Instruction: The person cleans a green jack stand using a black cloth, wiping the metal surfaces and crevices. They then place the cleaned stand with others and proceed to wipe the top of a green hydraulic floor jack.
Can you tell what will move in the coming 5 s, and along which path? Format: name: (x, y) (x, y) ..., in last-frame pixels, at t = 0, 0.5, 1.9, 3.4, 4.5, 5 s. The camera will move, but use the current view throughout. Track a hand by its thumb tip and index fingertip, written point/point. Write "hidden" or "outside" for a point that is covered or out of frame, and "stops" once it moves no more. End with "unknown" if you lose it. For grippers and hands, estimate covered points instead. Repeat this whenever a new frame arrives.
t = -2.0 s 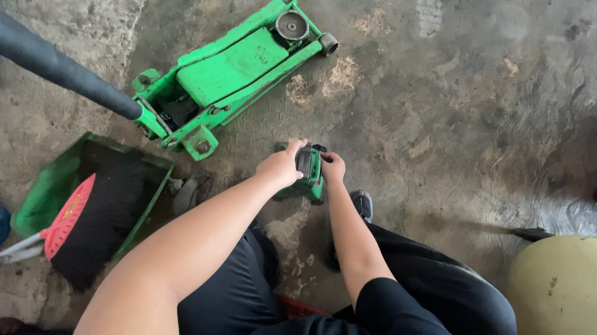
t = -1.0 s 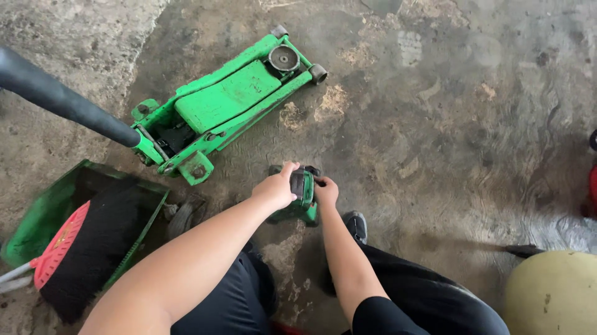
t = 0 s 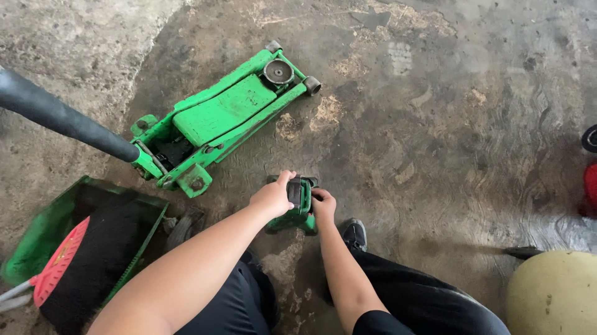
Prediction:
black cloth: (313, 186) (314, 189) (314, 184) (317, 213) (318, 218) (316, 190)
right hand: (311, 196)/(311, 191) (313, 195)/(314, 190) (310, 191)/(311, 187) (312, 219)/(313, 217) (311, 221)/(312, 217) (309, 205)/(308, 198)

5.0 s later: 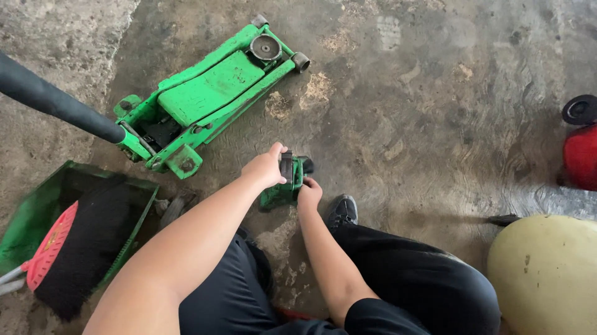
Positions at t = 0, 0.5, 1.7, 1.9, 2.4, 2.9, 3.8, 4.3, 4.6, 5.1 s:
black cloth: (307, 168) (312, 196) (306, 188) (304, 200) (292, 199) (287, 208) (285, 205) (289, 202) (295, 205) (301, 151)
right hand: (300, 184)/(300, 177) (303, 198)/(306, 196) (300, 195)/(304, 193) (295, 203)/(303, 202) (289, 197)/(293, 196) (290, 202)/(291, 201) (288, 201)/(289, 202) (285, 199)/(284, 201) (290, 199)/(292, 200) (303, 153)/(307, 147)

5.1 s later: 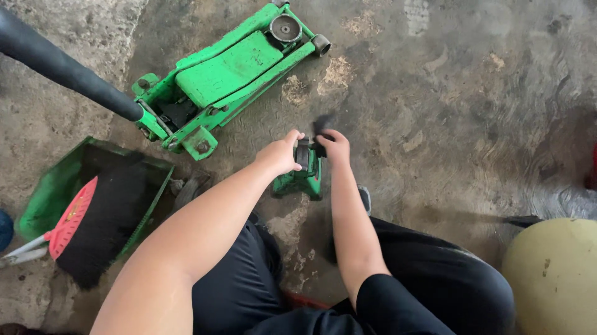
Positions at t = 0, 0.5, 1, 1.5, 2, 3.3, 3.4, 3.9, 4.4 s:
black cloth: (321, 132) (306, 141) (362, 112) (332, 146) (313, 145) (295, 140) (321, 145) (325, 131) (314, 151)
green jack stand: (301, 169) (303, 171) (310, 172) (308, 154) (307, 154) (314, 161) (313, 162) (315, 174) (319, 178)
left hand: (299, 170)/(299, 136) (303, 170)/(302, 137) (309, 168)/(311, 135) (310, 164)/(309, 126) (310, 167)/(304, 131) (315, 167)/(313, 131) (315, 167)/(313, 132) (318, 145)/(305, 117) (300, 147)/(303, 142)
right hand: (324, 135)/(328, 129) (305, 140)/(307, 136) (369, 105)/(365, 103) (326, 143)/(324, 139) (317, 150)/(311, 148) (314, 145)/(311, 140) (316, 148)/(312, 144) (328, 125)/(326, 121) (332, 171)/(326, 136)

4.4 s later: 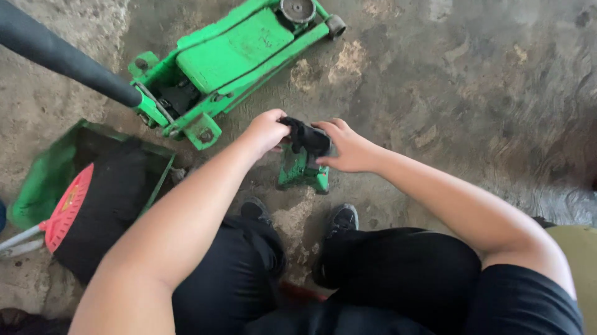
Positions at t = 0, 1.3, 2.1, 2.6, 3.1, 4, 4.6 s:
black cloth: (302, 135) (309, 158) (309, 163) (301, 155) (305, 154) (298, 140) (298, 151)
green jack stand: (306, 166) (313, 160) (314, 159) (312, 161) (315, 160) (311, 155) (311, 153)
left hand: (288, 131)/(291, 125) (310, 171)/(311, 161) (309, 176)/(308, 169) (298, 164)/(301, 157) (304, 163)/(308, 157) (296, 154)/(300, 148) (302, 156)/(297, 149)
right hand: (319, 161)/(315, 123) (320, 181)/(325, 132) (322, 180)/(327, 133) (325, 182)/(328, 136) (323, 180)/(329, 135) (322, 176)/(325, 130) (323, 174)/(326, 129)

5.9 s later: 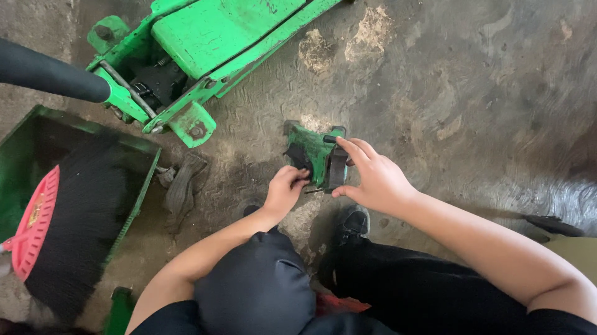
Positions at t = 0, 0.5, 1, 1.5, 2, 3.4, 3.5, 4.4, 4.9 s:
black cloth: (298, 158) (301, 154) (292, 164) (289, 163) (288, 167) (307, 173) (308, 173) (319, 161) (319, 157)
left hand: (303, 180)/(305, 172) (308, 175)/(309, 169) (294, 173)/(290, 167) (281, 168)/(277, 165) (289, 176)/(283, 171) (309, 180)/(303, 176) (311, 180)/(306, 175) (314, 172)/(306, 164) (316, 172)/(309, 165)

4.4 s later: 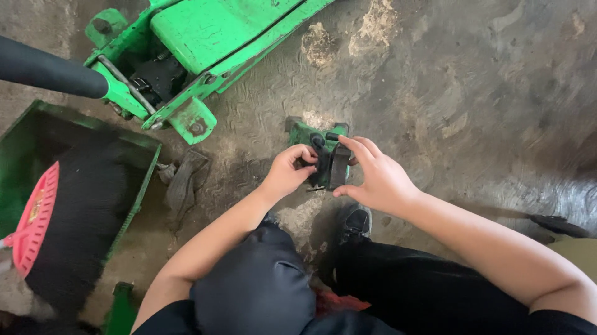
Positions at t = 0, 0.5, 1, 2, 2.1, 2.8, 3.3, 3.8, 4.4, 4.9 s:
black cloth: (318, 159) (319, 156) (317, 156) (316, 145) (312, 147) (314, 151) (309, 149) (310, 151) (305, 152) (275, 160)
left hand: (313, 170)/(305, 162) (316, 171)/(308, 163) (314, 170)/(310, 163) (312, 164)/(309, 156) (312, 160)/(308, 152) (316, 166)/(309, 159) (313, 164)/(304, 159) (311, 166)/(304, 158) (305, 168)/(300, 161) (271, 165)/(271, 151)
right hand: (334, 198)/(342, 137) (334, 198)/(343, 138) (334, 198)/(343, 138) (334, 197)/(341, 137) (334, 197)/(340, 139) (334, 196)/(340, 136) (333, 196)/(339, 136) (332, 196)/(340, 136) (334, 195)/(341, 135) (354, 160)/(354, 126)

